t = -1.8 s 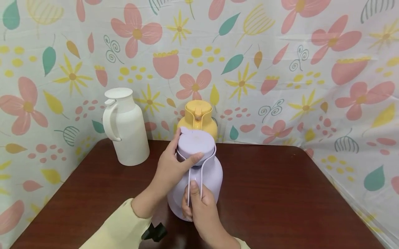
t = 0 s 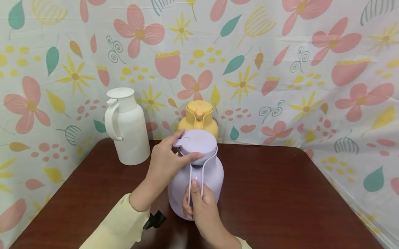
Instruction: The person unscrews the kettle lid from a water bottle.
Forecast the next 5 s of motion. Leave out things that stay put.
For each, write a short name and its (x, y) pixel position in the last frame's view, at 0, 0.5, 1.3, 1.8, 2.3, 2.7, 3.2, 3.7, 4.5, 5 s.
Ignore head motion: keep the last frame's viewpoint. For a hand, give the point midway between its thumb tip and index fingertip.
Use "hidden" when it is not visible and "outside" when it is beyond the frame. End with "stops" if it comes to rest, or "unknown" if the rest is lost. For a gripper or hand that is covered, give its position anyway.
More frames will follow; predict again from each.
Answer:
left hand: (199, 142) (197, 127) (197, 136) (194, 142) (197, 129) (205, 138) (204, 142) (202, 141) stops

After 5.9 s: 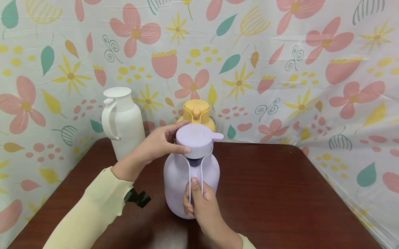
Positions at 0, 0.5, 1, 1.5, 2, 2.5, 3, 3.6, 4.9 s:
lavender jug lid with white underside: (195, 140) (188, 124) (156, 123) (135, 150) (138, 177) (141, 196) (145, 199) stops
left hand: (195, 135) (189, 119) (153, 123) (133, 144) (140, 170) (145, 190) (144, 191) (142, 199) (147, 202)
right hand: (197, 188) (197, 188) (197, 188) (197, 188) (196, 188) (196, 187) (196, 187) (197, 188) (196, 199)

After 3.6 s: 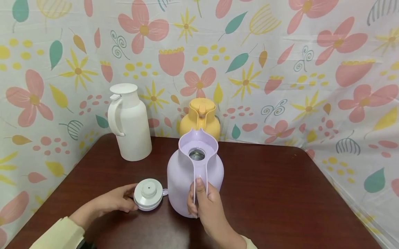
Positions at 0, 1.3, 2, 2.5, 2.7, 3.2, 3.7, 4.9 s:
lavender thermos jug: (196, 174) (194, 176) (200, 176) (214, 176) (221, 175) (243, 170) (263, 164) (272, 147)
lavender jug lid with white underside: (148, 194) (150, 195) (156, 194) (169, 192) (175, 191) (196, 186) (217, 177) (234, 157)
left hand: (145, 195) (151, 199) (157, 198) (171, 198) (177, 196) (197, 190) (220, 179) (236, 161)
right hand: (201, 188) (200, 199) (206, 195) (226, 193) (234, 192) (262, 184) (288, 172) (297, 149)

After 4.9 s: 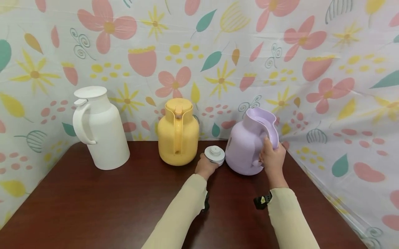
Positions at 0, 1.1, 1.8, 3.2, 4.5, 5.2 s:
lavender thermos jug: (249, 143) (250, 135) stops
left hand: (217, 160) (216, 156) (220, 165) (146, 99) (173, 121) (172, 122)
right hand: (272, 143) (272, 134) (271, 133) (229, 98) (196, 121) (195, 121)

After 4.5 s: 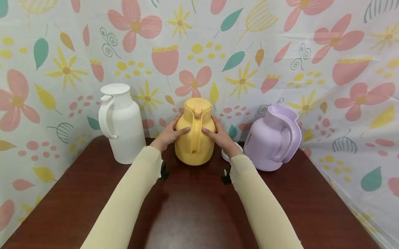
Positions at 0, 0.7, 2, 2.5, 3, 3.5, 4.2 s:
yellow thermos jug: (195, 134) (195, 135) (193, 152) (192, 167) (191, 178) (191, 181) (191, 182)
yellow jug lid: (198, 105) (198, 106) (196, 120) (195, 133) (195, 143) stops
left hand: (191, 120) (191, 121) (188, 137) (186, 151) (184, 163) (183, 166) (183, 167)
right hand: (214, 121) (213, 122) (213, 138) (213, 153) (212, 164) (215, 168) (190, 196)

